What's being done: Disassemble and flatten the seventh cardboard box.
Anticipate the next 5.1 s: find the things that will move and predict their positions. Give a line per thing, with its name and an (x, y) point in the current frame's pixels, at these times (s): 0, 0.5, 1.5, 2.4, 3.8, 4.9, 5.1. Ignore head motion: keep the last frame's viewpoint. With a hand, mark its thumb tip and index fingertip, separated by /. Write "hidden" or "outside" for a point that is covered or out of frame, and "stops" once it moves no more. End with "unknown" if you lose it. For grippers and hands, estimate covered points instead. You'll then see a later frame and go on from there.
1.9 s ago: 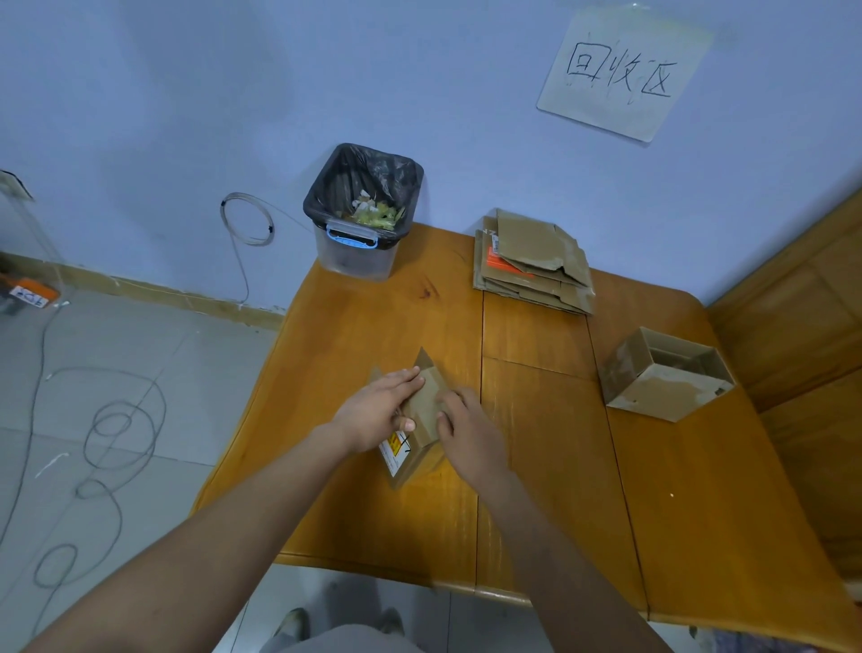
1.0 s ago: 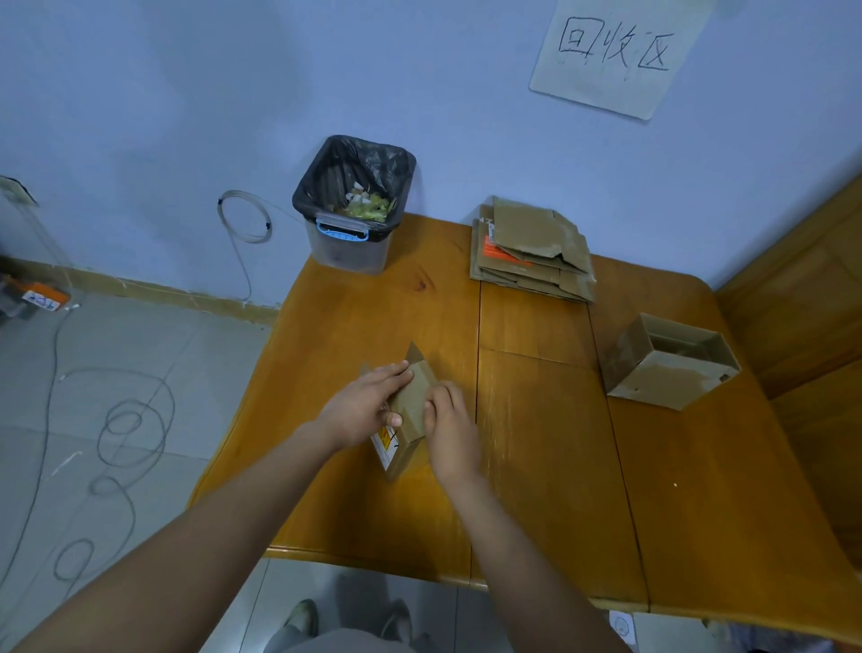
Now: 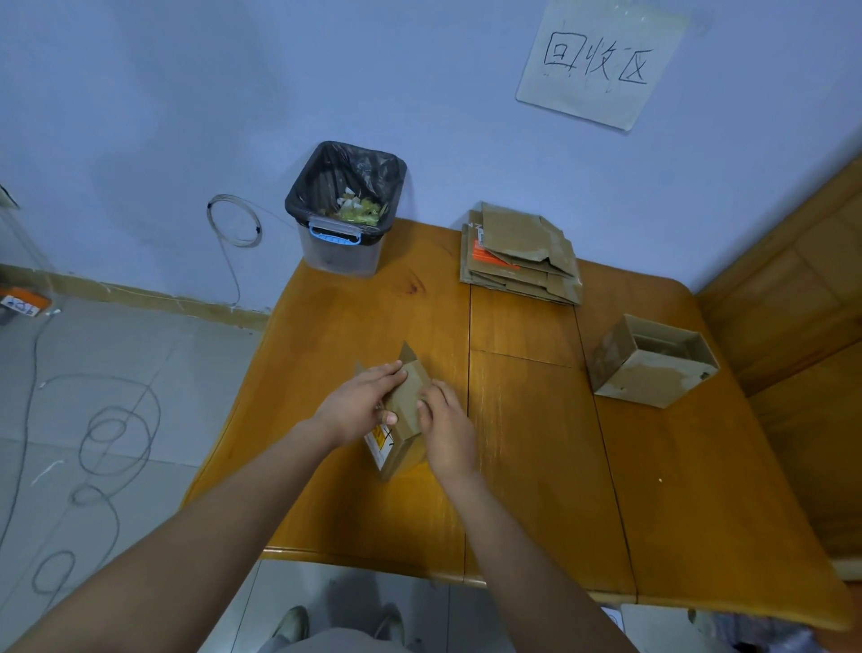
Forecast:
right hand: (423, 400)/(419, 393) (431, 390)/(423, 389) (428, 391)/(422, 382) (428, 394)/(421, 384) (438, 396)/(433, 403) (429, 415)/(434, 375) (427, 425)/(418, 404)

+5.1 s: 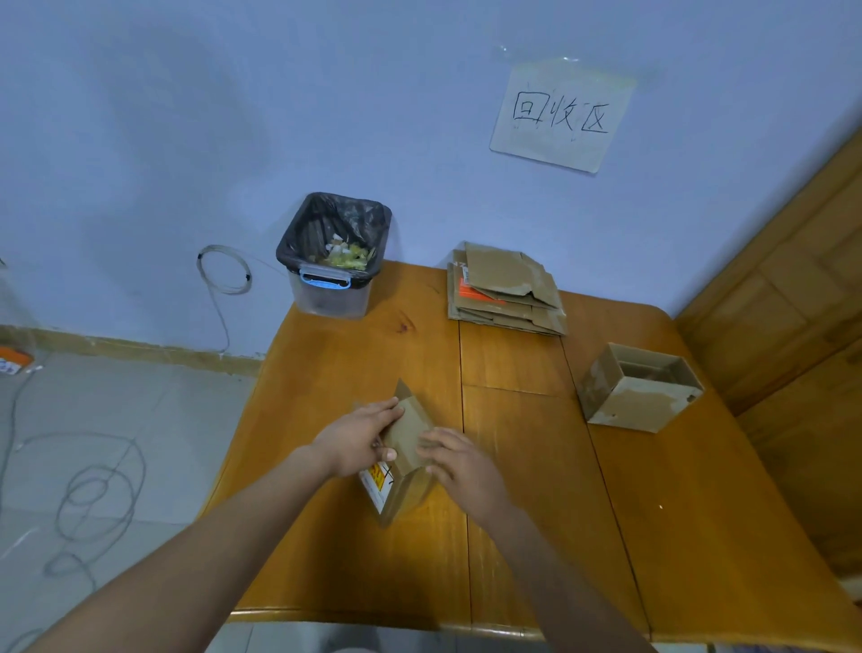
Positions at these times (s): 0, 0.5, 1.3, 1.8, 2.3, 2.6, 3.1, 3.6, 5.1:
brown cardboard box with white and yellow label: (401, 455) (418, 505) (446, 511) (425, 504) (410, 496) (395, 483) (399, 484) (392, 490) (400, 488)
left hand: (399, 448)/(403, 398) (448, 489)/(457, 405) (458, 479)/(459, 423) (436, 471)/(443, 429) (403, 467)/(406, 427) (363, 486)/(365, 438) (390, 487)/(385, 436) stops
right hand: (425, 466)/(415, 444) (457, 444)/(439, 441) (460, 453)/(449, 439) (452, 463)/(438, 448) (455, 474)/(444, 467) (476, 466)/(467, 464) (419, 438)/(438, 443) (414, 485)/(382, 460) (424, 509)/(431, 491)

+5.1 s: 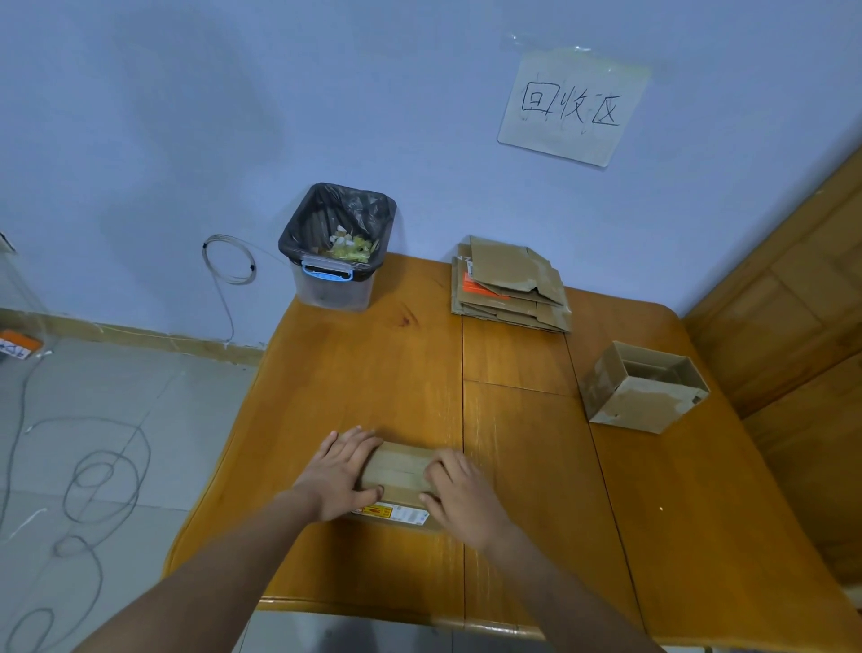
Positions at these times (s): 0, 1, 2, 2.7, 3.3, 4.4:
brown cardboard box with white and yellow label: (396, 483) (407, 485) (407, 481) (408, 481) (410, 486) (378, 419)
left hand: (383, 485)/(381, 433) (382, 484)/(380, 433) (386, 485)/(381, 431) (384, 482)/(381, 430) (397, 505)/(379, 432) (371, 438)/(372, 379)
right hand: (419, 505)/(427, 487) (481, 497)/(437, 473) (460, 479)/(440, 444) (483, 470)/(478, 468) (478, 439)/(471, 417) (431, 388)/(434, 405)

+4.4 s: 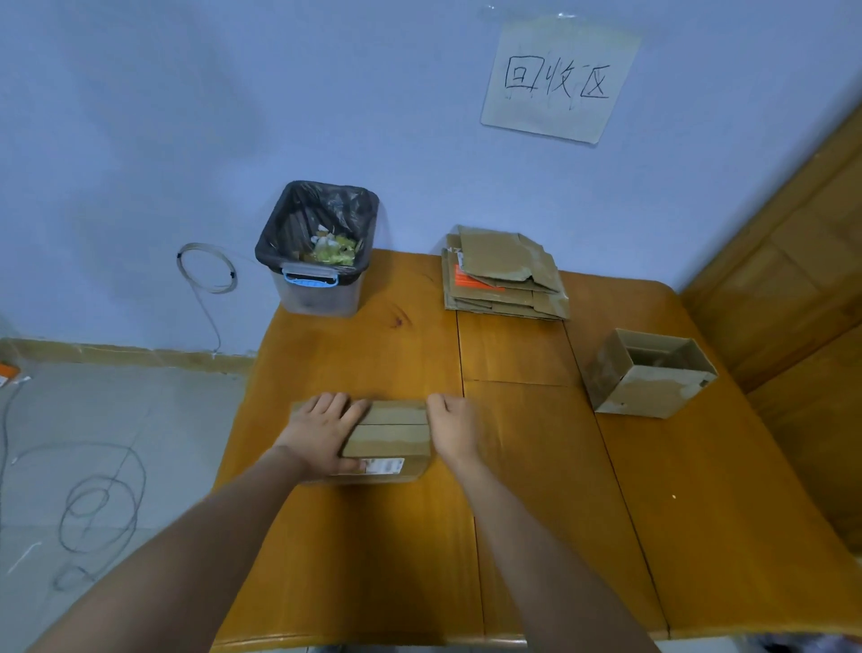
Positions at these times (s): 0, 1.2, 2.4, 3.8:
brown cardboard box with white and yellow label: (377, 439) (369, 330) (375, 319) (395, 453)
strip of clear packing tape: hidden (403, 288) (353, 236) hidden
left hand: (371, 458)/(367, 394) (367, 345)/(366, 304) (368, 330)/(369, 292) (391, 500)/(389, 437)
right hand: (431, 401)/(436, 421) (395, 282)/(401, 300) (354, 229)/(354, 233) (404, 441)/(404, 418)

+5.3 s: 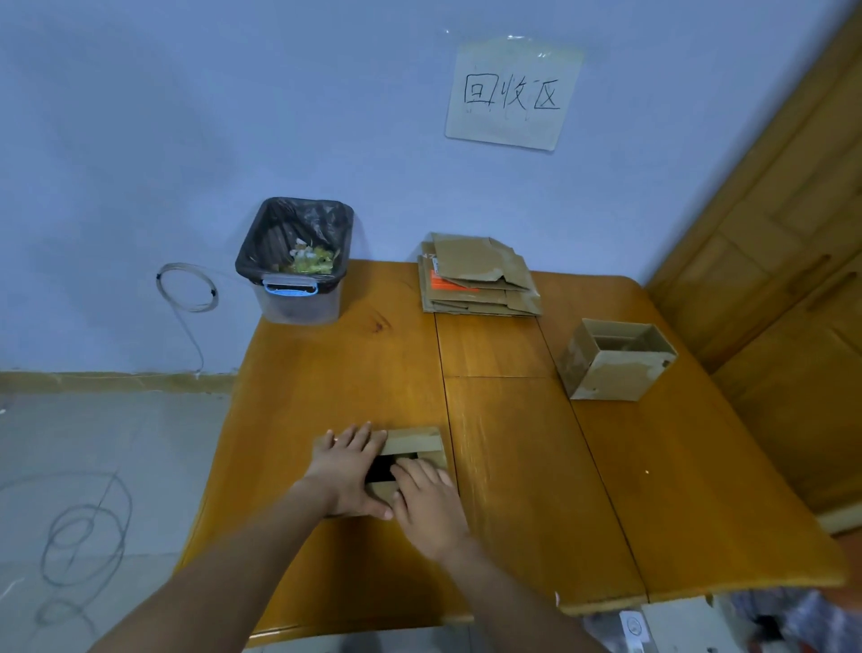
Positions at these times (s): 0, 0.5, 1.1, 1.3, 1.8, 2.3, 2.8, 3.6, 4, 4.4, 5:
brown cardboard box with white and yellow label: (389, 471) (385, 467) (381, 454) (381, 450) (374, 444) (377, 450) (374, 446) (371, 451) (377, 452) stops
left hand: (393, 511)/(383, 427) (394, 506)/(388, 422) (397, 497)/(391, 397) (394, 497)/(385, 397) (388, 497)/(374, 404) (388, 495)/(371, 407) (387, 475)/(371, 431) (345, 485)/(315, 413) (329, 485)/(294, 422) (374, 475)/(347, 387) (361, 470)/(364, 393)
right hand: (394, 489)/(391, 462) (396, 483)/(399, 447) (389, 449)/(395, 407) (388, 437)/(392, 396) (381, 424)/(388, 388) (382, 418)/(387, 393) (390, 452)/(384, 419) (418, 445)/(426, 411) (436, 451)/(449, 415) (401, 482)/(411, 409) (404, 467)/(398, 395)

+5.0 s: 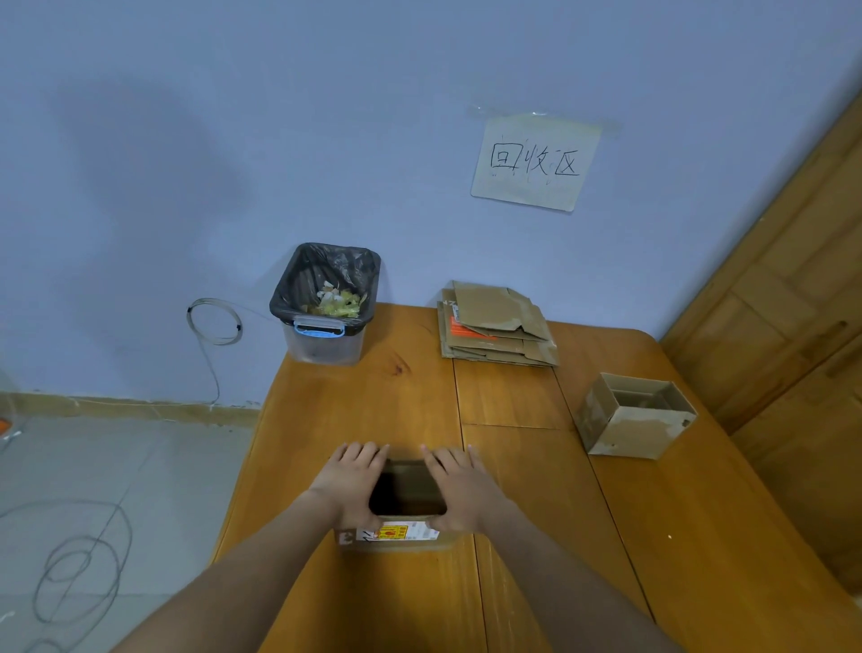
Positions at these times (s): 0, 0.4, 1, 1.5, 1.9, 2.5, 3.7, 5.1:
brown cardboard box with white and yellow label: (401, 505) (401, 513) (400, 510) (405, 537) (412, 482) (399, 473) (379, 490) (383, 491)
left hand: (384, 519)/(389, 438) (363, 529)/(384, 458) (370, 525)/(388, 454) (377, 518)/(400, 453) (392, 481)/(405, 427) (402, 489)/(400, 458) (374, 494)/(370, 466) (371, 480)/(338, 462)
right hand: (426, 518)/(422, 442) (431, 529)/(420, 462) (429, 524)/(416, 460) (428, 529)/(417, 470) (429, 482)/(436, 428) (402, 483)/(414, 452) (383, 481)/(393, 455) (410, 497)/(452, 476)

